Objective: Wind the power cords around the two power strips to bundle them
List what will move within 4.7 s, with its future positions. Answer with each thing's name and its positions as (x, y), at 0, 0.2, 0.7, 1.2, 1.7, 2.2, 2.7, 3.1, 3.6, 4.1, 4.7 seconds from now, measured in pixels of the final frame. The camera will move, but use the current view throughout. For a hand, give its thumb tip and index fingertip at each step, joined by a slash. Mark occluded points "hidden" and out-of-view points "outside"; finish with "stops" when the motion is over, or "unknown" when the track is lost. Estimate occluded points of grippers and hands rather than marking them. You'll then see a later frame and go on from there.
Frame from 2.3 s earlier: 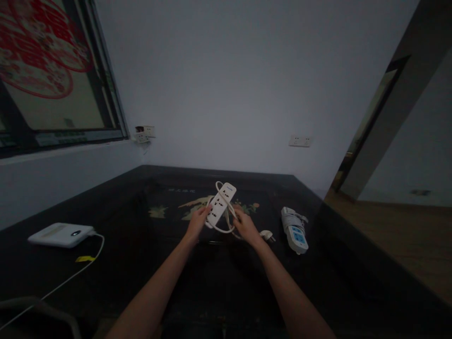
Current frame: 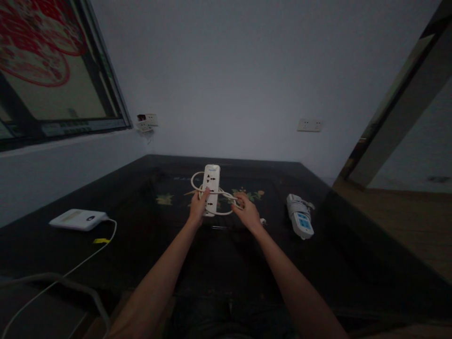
white power strip with cream cord: (210, 190) (216, 193) (215, 190) (217, 190) (209, 189) (211, 189) (223, 195) (223, 197) (221, 197) (224, 197) (237, 199)
left hand: (210, 189)/(209, 190) (213, 190)/(212, 192) (213, 190)/(195, 181) (215, 191)/(195, 176) (209, 189)/(188, 177) (212, 189)/(192, 177) (222, 197)/(208, 180) (223, 198)/(211, 181) (221, 197)/(209, 181) (224, 200)/(212, 182) (231, 208)/(222, 187)
right hand: (234, 206)/(235, 199) (240, 203)/(237, 201) (240, 202)/(240, 205) (240, 211)/(239, 206) (255, 208)/(252, 207) (257, 190)/(260, 186) (258, 190)/(264, 188) (248, 194)/(245, 195) (236, 210)/(236, 208) (239, 210)/(243, 200) (241, 209)/(244, 199)

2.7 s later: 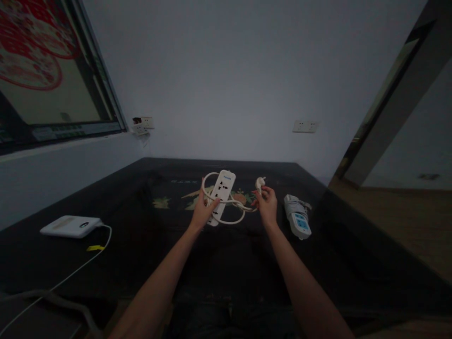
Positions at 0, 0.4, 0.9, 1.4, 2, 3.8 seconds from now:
white power strip with cream cord: (220, 197) (221, 200) (219, 199) (222, 199) (234, 201) (211, 195)
left hand: (220, 199)/(205, 183) (221, 200)/(208, 183) (219, 199)/(207, 183) (222, 202)/(210, 184) (229, 210)/(219, 189) unknown
right hand: (256, 192)/(262, 190) (245, 196)/(243, 197) (234, 212)/(234, 210) (237, 212)/(241, 202) (240, 211)/(242, 201) (224, 223)/(225, 218)

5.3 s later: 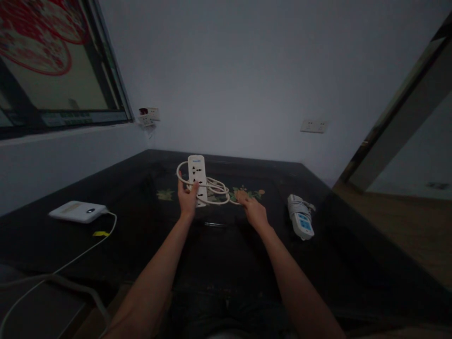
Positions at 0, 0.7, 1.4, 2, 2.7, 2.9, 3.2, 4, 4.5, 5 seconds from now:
white power strip with cream cord: (198, 181) (226, 192) (227, 194) (232, 198) (226, 198) (227, 199) (228, 199) (229, 196) (232, 194) (222, 195)
left hand: (199, 182)/(181, 174) (223, 196)/(211, 177) (226, 198)/(216, 179) (231, 204)/(222, 183) (226, 201)/(217, 181) (226, 202)/(218, 182) (227, 201)/(219, 182) (226, 201)/(219, 183) (227, 204)/(223, 188) (222, 196)/(211, 181)
right hand: (244, 206)/(236, 204) (259, 199)/(263, 187) (256, 192)/(261, 192) (257, 195)/(263, 192) (254, 194)/(254, 186) (251, 196)/(248, 189) (249, 198)/(245, 191) (243, 204)/(239, 195) (238, 204)/(235, 199) (244, 201)/(241, 198)

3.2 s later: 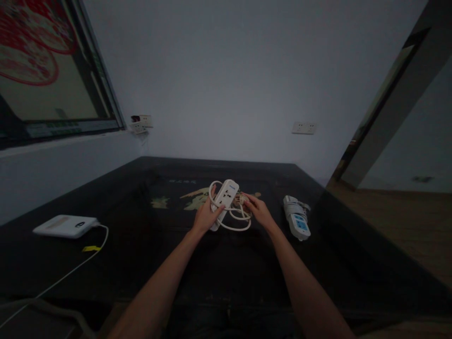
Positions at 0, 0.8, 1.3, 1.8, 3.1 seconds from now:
white power strip with cream cord: (224, 203) (225, 200) (228, 198) (218, 200) (191, 206)
right hand: (245, 201)/(241, 194) (239, 207)/(235, 198) (234, 208)/(231, 203) (240, 204)/(238, 201) (218, 202)/(218, 198)

